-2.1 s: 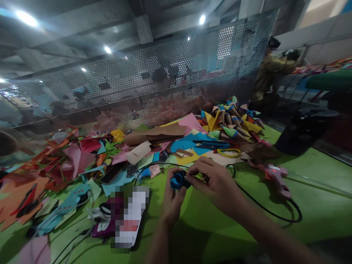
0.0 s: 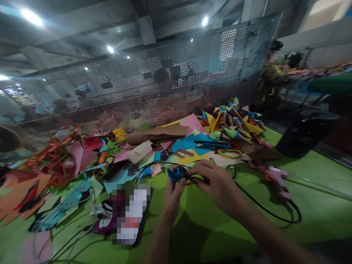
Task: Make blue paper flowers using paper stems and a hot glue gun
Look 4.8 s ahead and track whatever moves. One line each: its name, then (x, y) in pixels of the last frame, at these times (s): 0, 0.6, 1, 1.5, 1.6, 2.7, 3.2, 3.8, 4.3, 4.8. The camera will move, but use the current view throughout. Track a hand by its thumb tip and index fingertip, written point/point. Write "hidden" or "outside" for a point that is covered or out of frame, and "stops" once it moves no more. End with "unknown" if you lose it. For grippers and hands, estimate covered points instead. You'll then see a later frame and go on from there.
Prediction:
pink hot glue gun: (277, 177) (277, 177) (278, 177) (284, 163) (272, 164) (209, 173) stops
left hand: (183, 176)/(181, 168) (184, 176)/(179, 170) (183, 175)/(177, 168) (181, 174)/(175, 165) (181, 175)/(176, 164) (182, 174)/(175, 163) (182, 174)/(176, 164) (181, 174)/(174, 165) (181, 174)/(175, 165) (182, 174)/(178, 167)
right hand: (196, 177)/(187, 175) (264, 172)/(267, 173) (272, 183)/(284, 187) (278, 177)/(279, 168) (265, 180)/(266, 173) (206, 180)/(197, 170) (206, 180)/(198, 172) (206, 180)/(197, 169) (207, 181)/(198, 170) (207, 179)/(201, 174)

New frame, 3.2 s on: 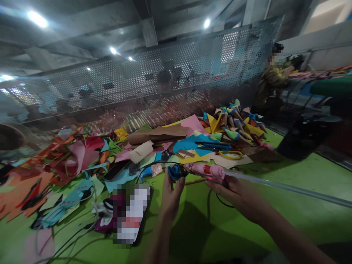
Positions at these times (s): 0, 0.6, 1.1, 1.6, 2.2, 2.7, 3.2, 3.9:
pink hot glue gun: (211, 172) (210, 173) (213, 173) (211, 172) (211, 172) (278, 161) (288, 185) (286, 189)
left hand: (183, 174)/(177, 164) (182, 175)/(175, 165) (182, 174)/(176, 166) (183, 174)/(179, 167) (184, 175)/(179, 168) (181, 174)/(175, 166) (181, 176)/(176, 167) (187, 180)/(181, 168)
right hand: (207, 180)/(199, 173) (207, 181)/(198, 169) (208, 181)/(199, 171) (208, 180)/(202, 174) (210, 181)/(210, 184) (271, 168)/(267, 175) (282, 189)/(294, 198) (199, 180)/(188, 177)

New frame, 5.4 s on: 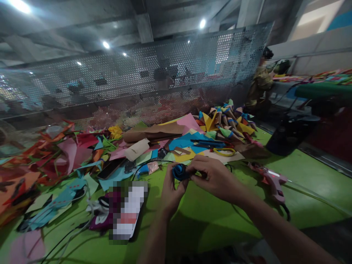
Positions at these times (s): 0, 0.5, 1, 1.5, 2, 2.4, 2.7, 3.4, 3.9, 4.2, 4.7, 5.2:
blue paper flower: (180, 172) (180, 172) (181, 172) (181, 172) (180, 173) (183, 176) (183, 176) (184, 177) stops
left hand: (187, 175)/(182, 168) (186, 177)/(182, 166) (187, 177)/(182, 167) (187, 176)/(182, 167) (185, 178)/(180, 165) (188, 180)/(184, 168) (188, 180)/(183, 167) (189, 181)/(183, 167) (189, 184)/(185, 168) stops
right hand: (193, 175)/(188, 176) (191, 175)/(188, 177) (192, 172)/(190, 175) (193, 173)/(189, 174) (193, 173)/(189, 174) (190, 171)/(193, 175) (191, 173)/(192, 176) (194, 170)/(193, 174) (193, 166)/(193, 171) (192, 166)/(193, 171) (194, 167)/(194, 170) (190, 164)/(191, 167)

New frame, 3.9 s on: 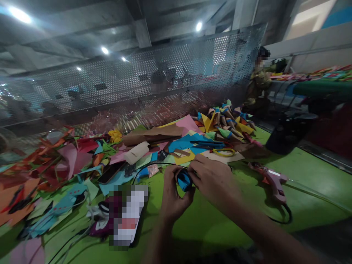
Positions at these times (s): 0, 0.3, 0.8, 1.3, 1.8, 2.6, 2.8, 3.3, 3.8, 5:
blue paper flower: (184, 180) (183, 182) (183, 182) (184, 182) (185, 182) (178, 178) (178, 177) (175, 174) (174, 174) (184, 174)
left hand: (189, 186)/(184, 171) (188, 188)/(183, 171) (189, 188)/(184, 172) (188, 189)/(183, 171) (189, 189)/(185, 171) (184, 184)/(178, 168) (184, 182)/(179, 168) (182, 179)/(177, 168) (181, 178)/(176, 167) (186, 178)/(178, 166)
right hand: (192, 168)/(192, 174) (191, 168)/(193, 173) (193, 169)/(193, 173) (189, 166)/(190, 169) (188, 168)/(189, 171) (187, 163)/(184, 164) (187, 167)/(186, 169) (187, 168)/(181, 168) (191, 168)/(180, 169) (190, 169)/(184, 161)

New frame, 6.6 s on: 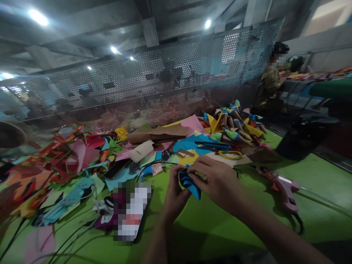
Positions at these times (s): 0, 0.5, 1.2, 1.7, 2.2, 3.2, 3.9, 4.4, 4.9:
pink hot glue gun: (285, 187) (285, 187) (285, 187) (285, 187) (285, 187) hidden hidden (279, 185) (257, 181)
left hand: (191, 186)/(186, 170) (191, 185)/(185, 170) (190, 186)/(185, 171) (191, 187)/(184, 170) (177, 173)/(185, 172) (181, 173)/(184, 174) stops
right hand: (192, 172)/(190, 174) (194, 172)/(194, 175) (190, 176)/(187, 176) (189, 179)/(188, 180) (188, 183)/(186, 180) (189, 187)/(185, 179) (228, 174)/(223, 170) (277, 187)/(290, 197) unknown

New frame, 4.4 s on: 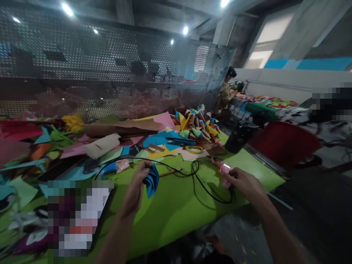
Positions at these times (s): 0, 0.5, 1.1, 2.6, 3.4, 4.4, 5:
blue paper flower: (151, 178) (153, 179) (156, 179) (158, 178) stops
pink hot glue gun: (225, 171) (212, 169) (184, 167) (184, 169) (182, 170) (180, 170) (183, 169)
left hand: (152, 169)/(152, 168) (150, 169)/(152, 168) (152, 168)/(154, 169) (157, 172)/(156, 168) stops

